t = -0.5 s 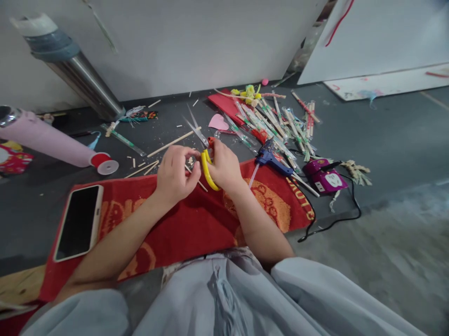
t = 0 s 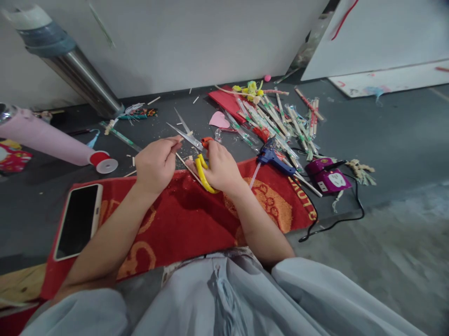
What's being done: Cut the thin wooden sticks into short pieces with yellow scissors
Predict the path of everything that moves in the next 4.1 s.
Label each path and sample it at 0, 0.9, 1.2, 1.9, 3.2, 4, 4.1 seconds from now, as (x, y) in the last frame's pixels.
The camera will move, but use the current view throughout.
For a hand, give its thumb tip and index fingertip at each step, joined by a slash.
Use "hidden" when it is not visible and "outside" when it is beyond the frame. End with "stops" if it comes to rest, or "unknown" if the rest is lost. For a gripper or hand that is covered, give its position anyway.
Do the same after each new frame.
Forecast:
left hand: (178, 146)/(181, 144) (181, 145)/(186, 150) (181, 145)/(186, 152) (180, 147)/(186, 152) (182, 149)/(185, 149) (180, 147)/(182, 155) (180, 147)/(181, 156)
right hand: (183, 162)/(201, 152) (182, 165)/(200, 153) (183, 164)/(200, 151) (184, 161)/(201, 158) (185, 159)/(203, 163) (183, 161)/(202, 157) (182, 163)/(202, 155)

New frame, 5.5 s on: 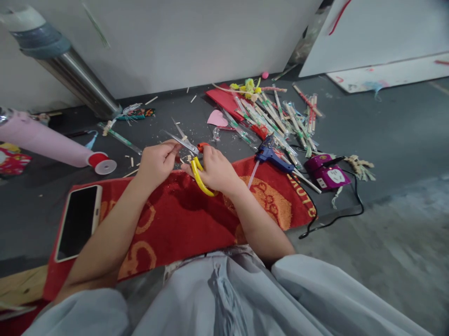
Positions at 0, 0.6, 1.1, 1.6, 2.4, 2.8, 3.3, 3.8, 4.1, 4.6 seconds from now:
yellow-handled scissors: (195, 154) (195, 154) (195, 155) (195, 156) (204, 149) (197, 151) (198, 149) (196, 148) (199, 147) (196, 153)
long thin wooden stick: (180, 142) (181, 141) (180, 143) (176, 146) (158, 141) (158, 141) (158, 141) (158, 141) (158, 141) (180, 138)
left hand: (178, 147)/(180, 156) (179, 146)/(180, 158) (180, 147)/(182, 155) (180, 150)/(184, 153) (192, 161)/(188, 158) (216, 179)/(203, 148) (212, 178)/(205, 145) (211, 175)/(205, 148) (216, 169)/(209, 168) (178, 145)/(180, 142)
right hand: (180, 166)/(198, 153) (179, 164)/(199, 154) (179, 165)/(199, 155) (181, 164)/(200, 155) (190, 149)/(202, 157) (183, 152)/(192, 163) (186, 153)/(194, 162) (186, 151)/(192, 161) (186, 153)/(191, 159) (181, 160)/(196, 153)

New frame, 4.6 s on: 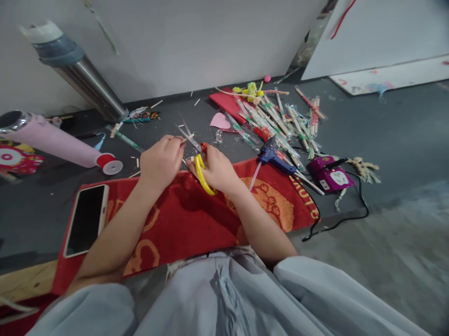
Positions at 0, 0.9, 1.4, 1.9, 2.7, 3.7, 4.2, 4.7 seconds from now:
yellow-handled scissors: (199, 154) (198, 154) (198, 154) (198, 155) (198, 154) (195, 149) (169, 134) (161, 135)
long thin wooden stick: (184, 140) (184, 142) (185, 141) (186, 143) (185, 142) (129, 125) stops
left hand: (182, 147)/(184, 144) (182, 145)/(185, 157) (182, 146)/(179, 160) (184, 148)/(181, 160) (184, 150)/(182, 151) (199, 170)/(200, 144) unknown
right hand: (185, 161)/(199, 155) (182, 167)/(199, 152) (181, 166)/(200, 153) (182, 165)/(202, 157) (189, 154)/(206, 158) (189, 147)/(201, 155) (156, 135)/(171, 148) (148, 137)/(165, 151)

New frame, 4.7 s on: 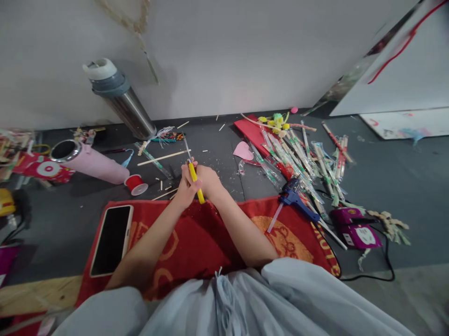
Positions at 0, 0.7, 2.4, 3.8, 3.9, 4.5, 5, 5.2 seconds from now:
yellow-handled scissors: (191, 165) (191, 168) (216, 154) (193, 164) (192, 164) (193, 166) (192, 169) (192, 169)
long thin wooden stick: (163, 158) (163, 158) (188, 134) (177, 152) (176, 152) (177, 154) stops
left hand: (201, 179)/(198, 163) (197, 185)/(198, 165) (187, 175)/(190, 173) (175, 155)/(179, 155) (174, 155)/(177, 154) (177, 155)/(179, 157) (176, 158)/(177, 161) (176, 158)/(177, 162)
right hand: (180, 168)/(190, 178) (180, 167)/(193, 177) (205, 154)/(201, 162) (183, 168)/(195, 158) (182, 169)/(194, 158) (182, 170)/(195, 161) (179, 170)/(192, 169) (180, 170)/(193, 171)

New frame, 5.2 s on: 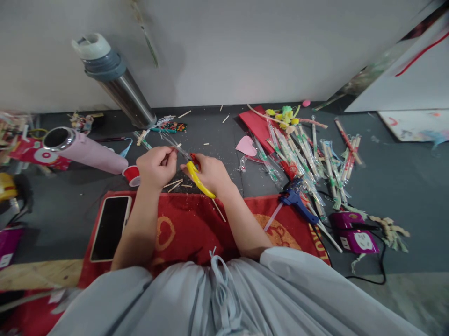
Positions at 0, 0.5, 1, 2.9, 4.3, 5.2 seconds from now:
yellow-handled scissors: (190, 163) (191, 158) (190, 158) (198, 155) (189, 161) (191, 158)
right hand: (177, 165)/(192, 165) (179, 163)/(196, 153) (178, 164)/(196, 155) (192, 155)/(196, 159) (177, 161)/(193, 162) (180, 158)/(193, 169)

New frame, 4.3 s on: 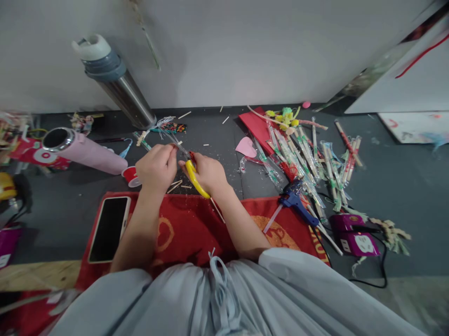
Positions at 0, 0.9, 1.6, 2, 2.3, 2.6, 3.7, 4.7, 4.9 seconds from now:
yellow-handled scissors: (189, 161) (191, 159) (188, 163) (196, 159) (205, 153) (215, 149) (232, 144) stops
long thin wooden stick: (175, 146) (168, 152) hidden hidden hidden hidden (202, 115) hidden hidden
left hand: (173, 149)/(176, 149) (174, 147)/(174, 149) (178, 155)/(173, 152) (185, 142)/(185, 135) (207, 124)/(204, 117) (217, 108)/(217, 105) (210, 123)/(206, 123) (208, 174)/(207, 175) (208, 175)/(208, 176)
right hand: (176, 162)/(192, 163) (180, 159)/(192, 170) (177, 162)/(191, 173) (190, 156)/(200, 166) (203, 152)/(208, 161) (216, 148)/(217, 158) (227, 140)/(231, 156) (226, 142)/(232, 158) (223, 142)/(228, 159)

